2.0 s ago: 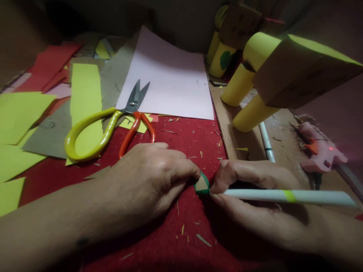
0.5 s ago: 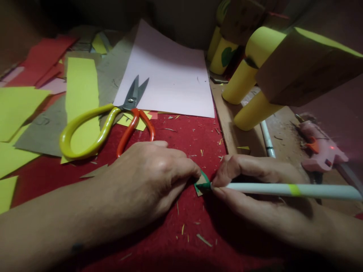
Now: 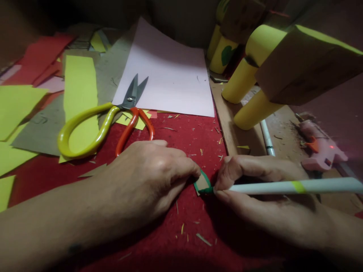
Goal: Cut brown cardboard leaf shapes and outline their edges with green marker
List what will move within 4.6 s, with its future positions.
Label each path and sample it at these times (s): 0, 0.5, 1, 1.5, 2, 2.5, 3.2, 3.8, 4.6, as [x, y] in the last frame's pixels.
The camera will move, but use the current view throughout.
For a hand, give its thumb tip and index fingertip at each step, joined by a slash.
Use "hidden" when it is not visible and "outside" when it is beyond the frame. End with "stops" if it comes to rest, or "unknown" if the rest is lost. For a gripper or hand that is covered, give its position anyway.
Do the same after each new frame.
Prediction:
white marker with green tip: [284, 187] [283, 193] [283, 187] [285, 184] [285, 186] [281, 190] [285, 192] [283, 185] [287, 181]
right hand: [218, 192]/[226, 202] [218, 194]/[226, 207] [215, 191]/[224, 201] [216, 194]/[228, 203] [219, 196]/[229, 207] [215, 192]/[227, 205] [219, 194]/[229, 206] [215, 188]/[223, 196] [218, 183]/[229, 191]

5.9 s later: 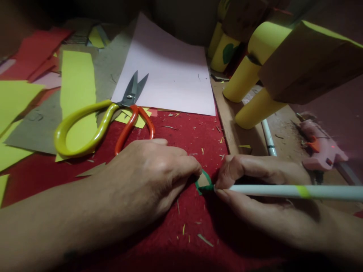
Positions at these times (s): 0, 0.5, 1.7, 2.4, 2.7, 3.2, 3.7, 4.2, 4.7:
white marker with green tip: [287, 191] [288, 191] [301, 176] [301, 176] [302, 175] [304, 164] [246, 154] [236, 151] [222, 158]
left hand: [189, 174]/[196, 186] [187, 174]/[194, 186] [178, 146]/[193, 146] [176, 142]/[185, 146] [172, 133]/[179, 134] [156, 156]/[158, 169] [138, 205]/[160, 189] [158, 200]/[167, 187] [146, 200]/[165, 178]
right hand: [219, 188]/[228, 201] [219, 195]/[233, 207] [228, 179]/[239, 186] [226, 177]/[236, 184] [227, 177]/[237, 184] [232, 169]/[244, 174] [185, 157]/[196, 164] [183, 153]/[195, 159] [177, 160]/[183, 166]

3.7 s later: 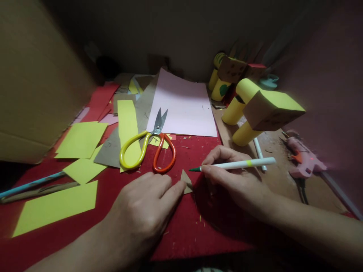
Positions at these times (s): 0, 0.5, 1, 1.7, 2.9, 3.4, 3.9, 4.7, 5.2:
white marker with green tip: [234, 165] [230, 163] [223, 168] [221, 169] [221, 170] [222, 171] [222, 168] [223, 172] [224, 172]
left hand: [176, 196]/[186, 188] [184, 196]/[189, 187] [178, 194]/[187, 182] [178, 195]/[188, 179] stops
right hand: [201, 167]/[207, 171] [198, 165]/[206, 169] [194, 170]/[198, 174] [192, 171]/[197, 174] [193, 172]/[197, 176] [194, 173]/[198, 178] [194, 170]/[195, 170] [193, 172]/[197, 174] [193, 172]/[197, 175]

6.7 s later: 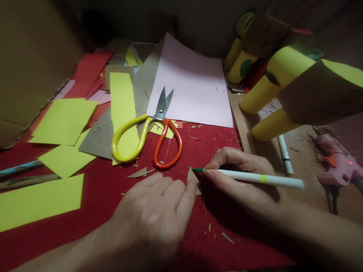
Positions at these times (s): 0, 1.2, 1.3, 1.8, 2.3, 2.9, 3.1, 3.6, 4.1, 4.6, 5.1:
white marker with green tip: [249, 178] [253, 178] [253, 178] [248, 177] [255, 180] [253, 179] [256, 179] [250, 177] [256, 180] [253, 179] [256, 180]
right hand: [205, 171]/[212, 178] [208, 173]/[216, 182] [208, 174]/[217, 183] [205, 172]/[210, 177] [212, 176]/[217, 184] [209, 174]/[215, 183] [212, 176]/[218, 184] [207, 172]/[212, 179] [211, 178]/[218, 185] [208, 176]/[214, 183] [213, 178]/[219, 186]

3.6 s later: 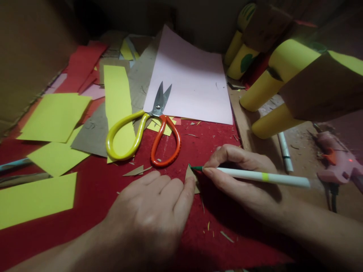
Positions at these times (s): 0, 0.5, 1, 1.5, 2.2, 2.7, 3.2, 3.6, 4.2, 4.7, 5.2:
white marker with green tip: [251, 175] [257, 178] [254, 178] [257, 179] [255, 179] [259, 179] [260, 179] [258, 178] [253, 176] [258, 178] [264, 180]
right hand: [206, 170]/[211, 177] [210, 176]/[217, 184] [207, 174]/[213, 182] [212, 176]/[218, 185] [208, 175]/[213, 182] [212, 175]/[218, 184] [211, 175]/[216, 184] [212, 175]/[217, 184] [206, 172]/[212, 177] [211, 176]/[217, 184] [213, 177]/[220, 186]

